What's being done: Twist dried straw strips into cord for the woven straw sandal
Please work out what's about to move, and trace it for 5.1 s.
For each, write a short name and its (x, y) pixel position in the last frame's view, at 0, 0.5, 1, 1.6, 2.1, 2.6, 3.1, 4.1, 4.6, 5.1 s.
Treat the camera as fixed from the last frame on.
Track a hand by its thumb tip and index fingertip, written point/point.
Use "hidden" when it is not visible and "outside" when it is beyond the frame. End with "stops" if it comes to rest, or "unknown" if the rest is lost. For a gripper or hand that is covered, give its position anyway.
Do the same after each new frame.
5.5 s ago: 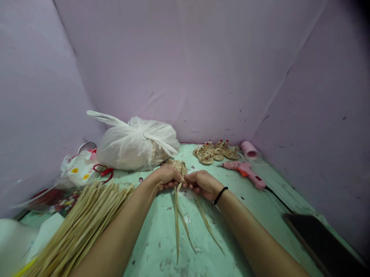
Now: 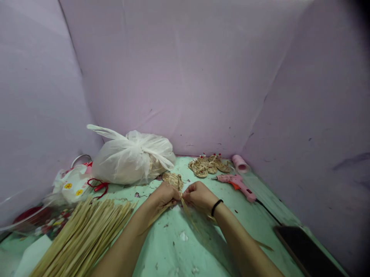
left hand: (179, 199)/(179, 200) (178, 201)/(178, 200) (180, 196)/(179, 197) (180, 196)/(179, 201) (175, 200)/(176, 204) (183, 207)/(183, 204) (184, 195)/(185, 200) (179, 198)/(176, 200) (175, 203)/(176, 206) (184, 203)/(181, 206)
right hand: (185, 198)/(185, 203) (184, 203)/(181, 204) (182, 196)/(184, 194) (181, 200)/(184, 195) (181, 198)/(182, 201) (182, 198)/(185, 198) (183, 199)/(184, 197) (184, 191)/(186, 197) (182, 204)/(182, 205) (184, 203)/(185, 203)

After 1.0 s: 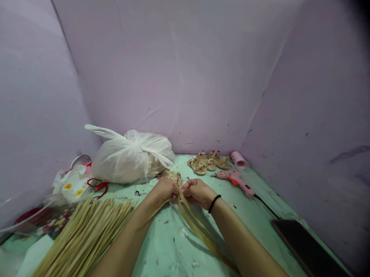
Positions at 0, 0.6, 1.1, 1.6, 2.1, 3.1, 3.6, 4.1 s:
left hand: (180, 193)/(178, 195) (180, 194)/(179, 198) (175, 198)/(176, 201) (183, 204)/(183, 201) (183, 192)/(184, 197) (179, 196)/(176, 197) (175, 201)/(176, 203) (184, 200)/(181, 204)
right hand: (182, 193)/(184, 191) (181, 197)/(184, 192) (181, 195)/(182, 198) (182, 196)/(184, 195) (183, 196)/(183, 195) (184, 189)/(185, 194) (181, 201)/(182, 202) (184, 201)/(185, 200)

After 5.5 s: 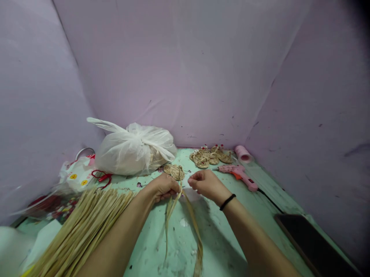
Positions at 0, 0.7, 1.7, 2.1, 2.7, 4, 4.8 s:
dried straw strip: hidden hidden (134, 198) (121, 219) (168, 206) (186, 230) (196, 230)
left hand: (180, 192)/(177, 193) (176, 195)/(177, 195) (123, 210)/(125, 210) (147, 190)/(147, 193) (180, 196)/(172, 199) (187, 192)/(178, 194) (182, 193)/(184, 194)
right hand: (188, 187)/(189, 189) (181, 192)/(183, 194) (182, 195)/(186, 196) (182, 194)/(184, 195) (184, 192)/(185, 192) (188, 194)/(190, 191) (187, 195)/(185, 194)

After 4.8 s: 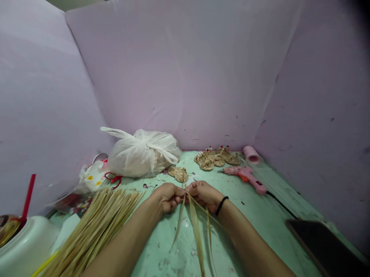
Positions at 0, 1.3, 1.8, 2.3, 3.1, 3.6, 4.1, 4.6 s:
braided straw cord with loose ends: (185, 191) (185, 193) (186, 193) (182, 194) (180, 196) (178, 195) stops
left hand: (184, 194)/(186, 195) (185, 198)/(182, 199) (185, 198)/(182, 197) (183, 196)/(177, 195) stops
right hand: (188, 196)/(187, 195) (188, 199)/(188, 197) (193, 198)/(192, 201) (187, 190)/(190, 196) (191, 193)/(186, 202) (195, 216)/(200, 215) (200, 219)/(203, 217) (182, 192)/(181, 192)

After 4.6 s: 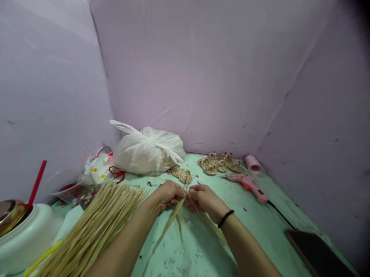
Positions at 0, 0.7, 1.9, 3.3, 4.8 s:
left hand: (185, 196)/(184, 196) (195, 211)/(195, 207) unknown
right hand: (189, 193)/(188, 193) (190, 200)/(191, 199) (193, 206)/(194, 212) (190, 204)/(192, 203) (197, 205)/(199, 209)

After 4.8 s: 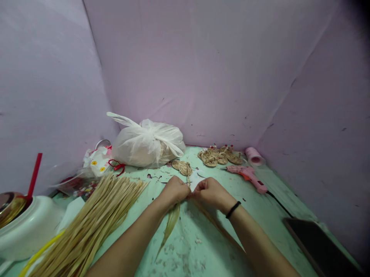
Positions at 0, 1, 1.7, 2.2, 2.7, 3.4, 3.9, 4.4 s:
left hand: (187, 195)/(186, 195) (186, 195)/(186, 196) (190, 196)/(188, 199) (186, 197)/(188, 199) (187, 196)/(184, 197) (185, 197)/(184, 198) (137, 185)/(140, 186) (144, 185)/(146, 183)
right hand: (196, 196)/(198, 200) (190, 196)/(192, 198) (192, 198)/(193, 197) (189, 197)/(190, 198) (192, 202)/(192, 208) (187, 196)/(190, 200) stops

